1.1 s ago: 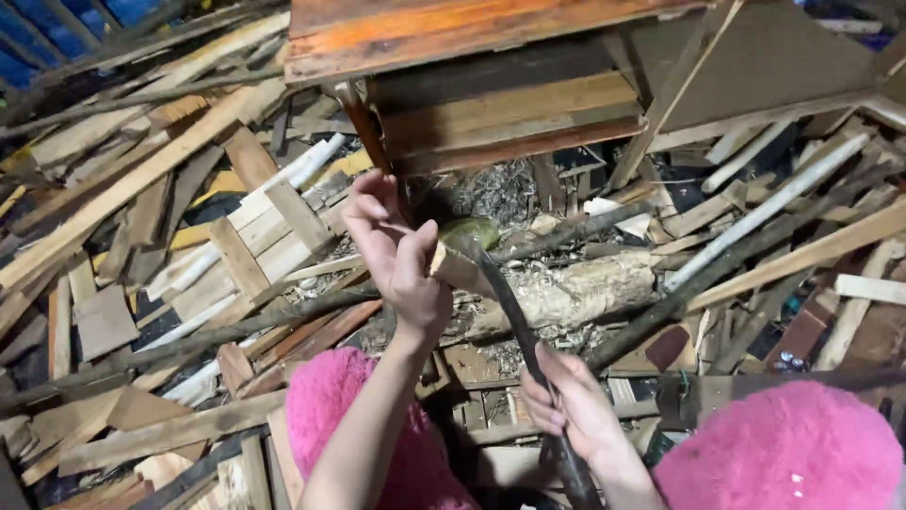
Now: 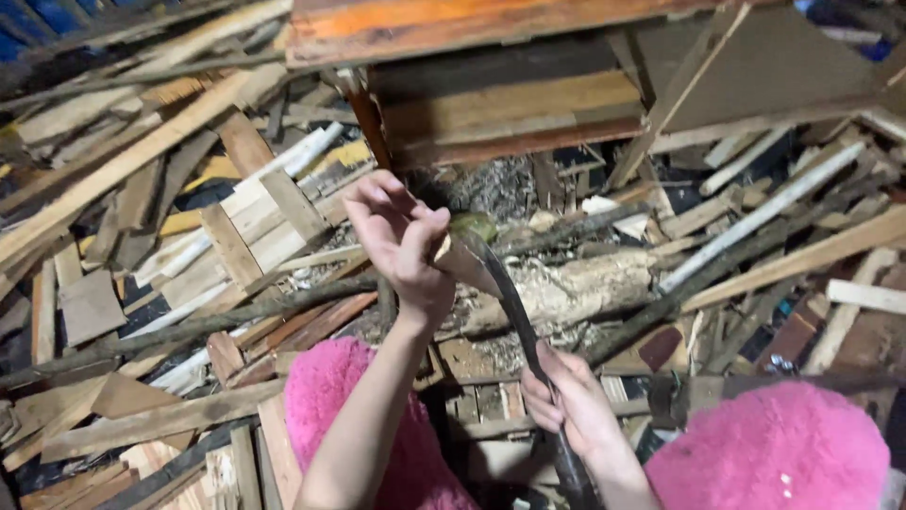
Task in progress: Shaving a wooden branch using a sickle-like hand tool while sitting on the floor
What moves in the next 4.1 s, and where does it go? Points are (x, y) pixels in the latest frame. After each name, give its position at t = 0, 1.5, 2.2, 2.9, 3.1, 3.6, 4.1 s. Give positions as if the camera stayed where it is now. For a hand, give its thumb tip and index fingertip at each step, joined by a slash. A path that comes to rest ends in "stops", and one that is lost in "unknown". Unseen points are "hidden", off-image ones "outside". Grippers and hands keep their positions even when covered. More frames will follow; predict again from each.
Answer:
pale peeled wooden branch: (469, 268) (466, 265) (457, 255) (462, 255) (442, 275) (561, 280) (612, 288)
dark sickle-like hand tool: (537, 366) (548, 383) (542, 391) (559, 374) (577, 418) stops
left hand: (428, 224)/(388, 200) (361, 221)/(389, 207) (396, 154)/(375, 163) (387, 148)/(445, 188) (316, 98)/(379, 148) (507, 176)/(554, 160) (614, 263)/(595, 302)
right hand: (545, 351)/(535, 374) (539, 363)/(526, 378) (531, 332)/(522, 338) (557, 333)/(572, 324) (581, 336)/(578, 334) (570, 386)/(551, 343) (624, 325)/(601, 316)

